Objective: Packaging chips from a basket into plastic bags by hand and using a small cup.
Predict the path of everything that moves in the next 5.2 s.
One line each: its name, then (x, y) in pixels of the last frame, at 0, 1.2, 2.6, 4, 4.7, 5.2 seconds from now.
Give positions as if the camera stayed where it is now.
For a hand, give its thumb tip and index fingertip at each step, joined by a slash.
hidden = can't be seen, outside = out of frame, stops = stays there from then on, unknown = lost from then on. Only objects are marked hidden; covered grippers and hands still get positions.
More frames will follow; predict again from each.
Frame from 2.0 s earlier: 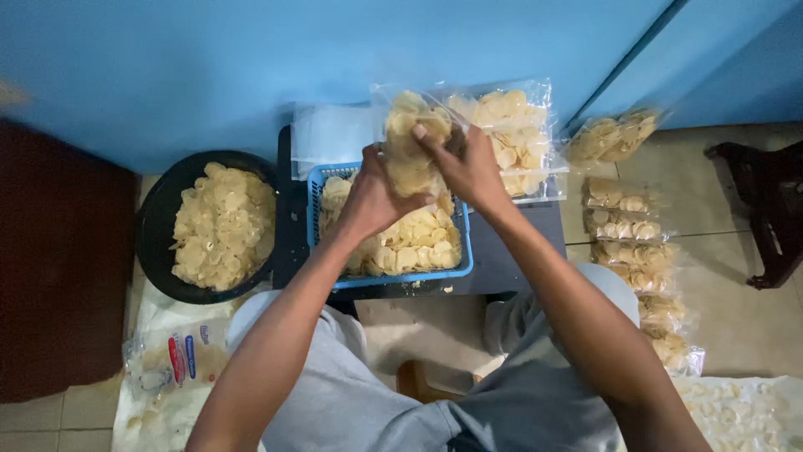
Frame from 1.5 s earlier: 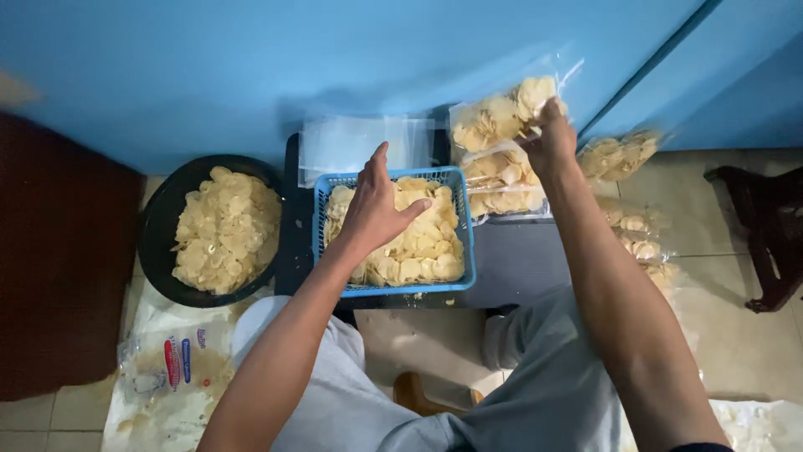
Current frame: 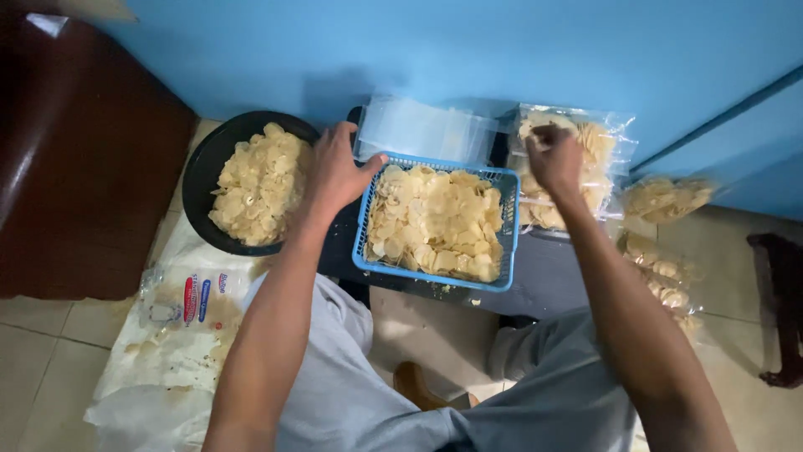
clear plastic bag: hidden (440, 125) (468, 121) (459, 166) (453, 148) (467, 136)
left hand: (379, 155)/(352, 131) (415, 153)/(403, 135) (493, 184)/(473, 134) (453, 209)/(474, 143) (392, 114)/(393, 135) (413, 135)/(421, 125)
right hand: (527, 141)/(534, 135) (488, 125)/(488, 124) (494, 153)/(486, 152) (510, 176)/(473, 158) (517, 163)/(492, 125) (540, 164)/(515, 117)

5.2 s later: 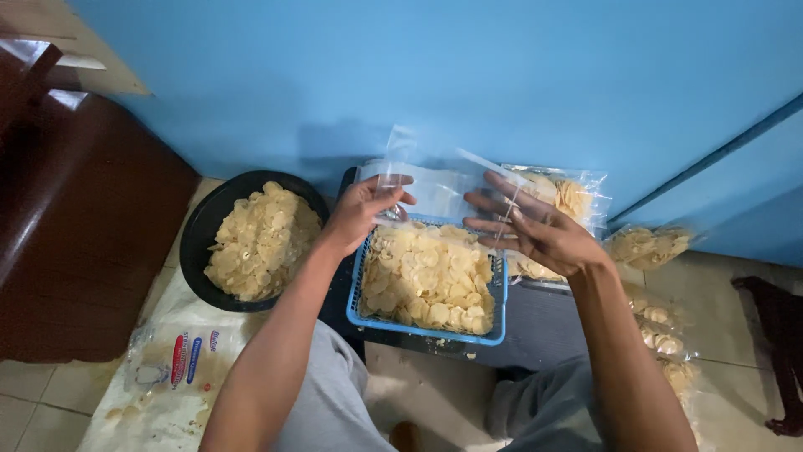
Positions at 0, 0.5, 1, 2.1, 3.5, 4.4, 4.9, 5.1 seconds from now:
clear plastic bag: (448, 188) (470, 174) (466, 154) (498, 222) (510, 223) (472, 237) (436, 221) (436, 219)
left hand: (401, 189)/(407, 180) (409, 179)/(371, 178) (461, 223)/(456, 222) (486, 269)/(477, 270) (431, 202)/(435, 226) (461, 277)/(476, 192) (449, 272)/(457, 188) (439, 260)/(450, 197)
right hand: (512, 212)/(489, 172) (482, 213)/(496, 158) (464, 202)/(498, 160) (499, 178)/(465, 171) (507, 175)/(476, 155) (472, 225)/(458, 213) (475, 227)/(461, 218) (465, 237)/(461, 224)

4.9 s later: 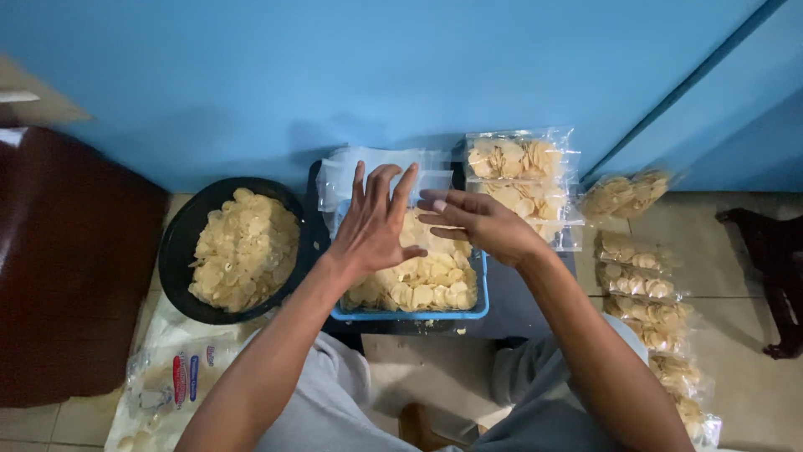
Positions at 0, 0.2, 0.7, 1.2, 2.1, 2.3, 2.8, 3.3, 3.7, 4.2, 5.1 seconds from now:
clear plastic bag: (399, 203) (399, 201) (408, 214) (404, 208) (376, 209) (378, 210) (381, 212) (383, 209) (389, 220) (399, 226) (403, 225)
small handful of chips: hidden hidden hidden hidden hidden hidden hidden hidden (450, 192) (436, 192) (434, 175)
left hand: (422, 253)/(415, 166) (411, 242)/(410, 176) (418, 248)/(415, 168) (417, 238)/(404, 170) (397, 233)/(373, 159) (398, 237)/(373, 162) (397, 240)/(373, 165) (395, 235)/(371, 165) (395, 248)/(382, 177) (402, 253)/(391, 186) (413, 251)/(389, 179)
right hand: (439, 205)/(427, 195) (431, 216)/(427, 202) (440, 211)/(445, 209) (447, 200)/(449, 201) (426, 259)/(420, 233) (439, 244)/(441, 225) (451, 231)/(447, 223) (446, 261)/(447, 240) (457, 216)/(461, 203) (432, 209)/(441, 205) (437, 183)/(440, 192)

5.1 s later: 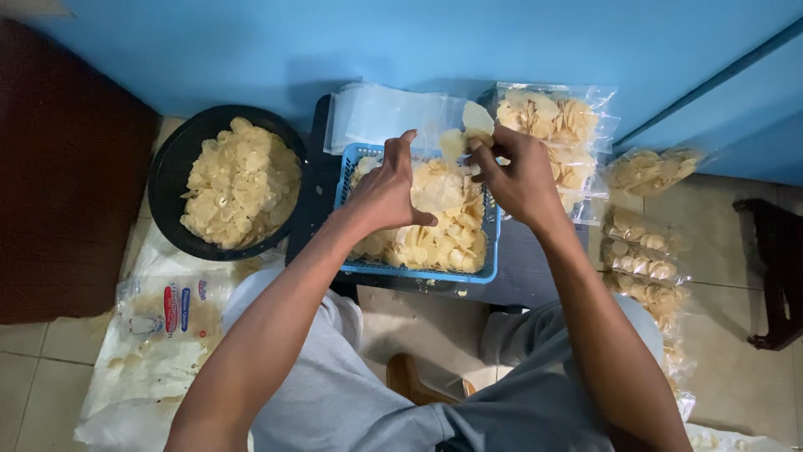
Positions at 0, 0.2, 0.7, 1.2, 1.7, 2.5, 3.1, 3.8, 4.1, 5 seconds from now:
clear plastic bag: (423, 185) (423, 184) (422, 182) (417, 169) (418, 177) (424, 184) (424, 186) (423, 182) (416, 169) (410, 169)
left hand: (431, 215)/(413, 131) (432, 215)/(412, 132) (435, 218)/(413, 129) (430, 195)/(394, 109) (434, 205)/(411, 122) (431, 219)/(413, 134) (428, 218)/(416, 136) (433, 215)/(414, 130) (441, 195)/(395, 106) (431, 199)/(386, 114)
right hand: (472, 141)/(473, 152) (469, 146)/(469, 160) (462, 165)/(450, 150) (472, 207)/(479, 208) (471, 211)/(474, 212) (487, 142)/(482, 136) (449, 147)/(463, 146) (465, 154)/(461, 113) (521, 106)/(492, 102) (463, 188)/(466, 196)

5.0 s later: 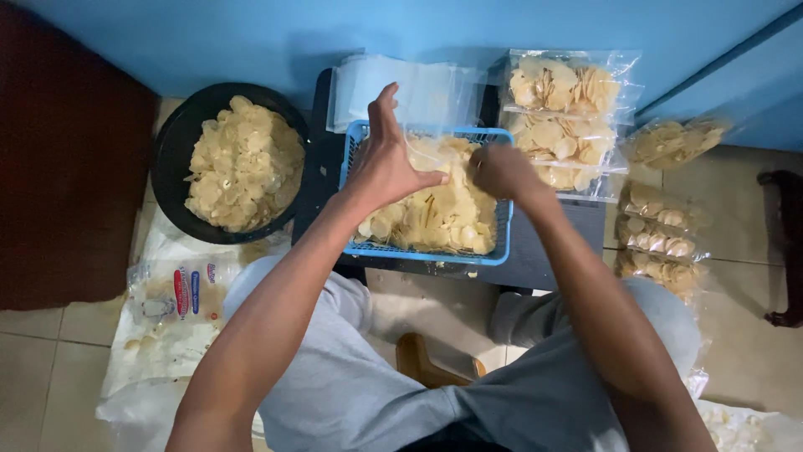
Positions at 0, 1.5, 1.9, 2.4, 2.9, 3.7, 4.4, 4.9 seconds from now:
clear plastic bag: (419, 147) (429, 155) (426, 150) (423, 147) (426, 155) (428, 160) (415, 132) (413, 130)
small handful of chips: hidden hidden hidden hidden (494, 101) (480, 115) hidden hidden
left hand: (440, 178)/(393, 87) (445, 187)/(412, 96) (447, 180)/(405, 87) (445, 178)/(398, 84) (442, 192)/(404, 92) (441, 197)/(408, 96) (451, 153)/(378, 66) (446, 148)/(368, 67)
right hand: (473, 166)/(476, 174) (487, 115)/(488, 136) (452, 231)/(460, 189) (480, 178)/(472, 166) (499, 103)/(505, 93) (477, 101)/(477, 97) (548, 63)/(518, 74) (485, 191)/(488, 190)

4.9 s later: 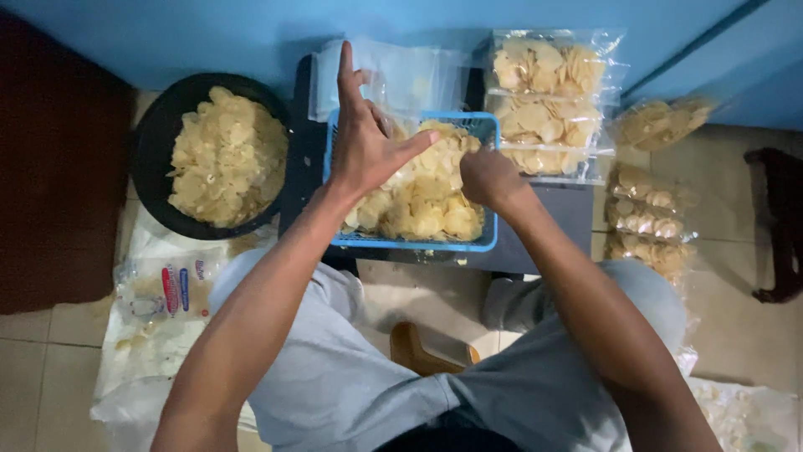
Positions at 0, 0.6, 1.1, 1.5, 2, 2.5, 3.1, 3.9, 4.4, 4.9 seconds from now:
clear plastic bag: (397, 116) (404, 127) (411, 128) (411, 131) (409, 138) (412, 139) (412, 139) (403, 125) (404, 130) (412, 138)
small handful of chips: hidden hidden hidden hidden (479, 78) (450, 64) (446, 64) hidden hidden hidden
left hand: (432, 134)/(346, 51) (432, 164)/(370, 60) (433, 167)/(380, 61) (432, 169)/(380, 65) (431, 170)/(378, 67) (432, 174)/(382, 68) (436, 174)/(385, 71) (429, 161)/(368, 58) (426, 163)/(369, 64) (431, 171)/(384, 67)
right hand: (477, 177)/(481, 175) (464, 202)/(471, 193) (471, 192)/(449, 147) (446, 180)/(439, 168) (486, 84)/(495, 48) (460, 72)/(480, 58) (460, 64)/(452, 67) (428, 190)/(435, 171) (433, 177)/(438, 183) (482, 53)/(480, 46)

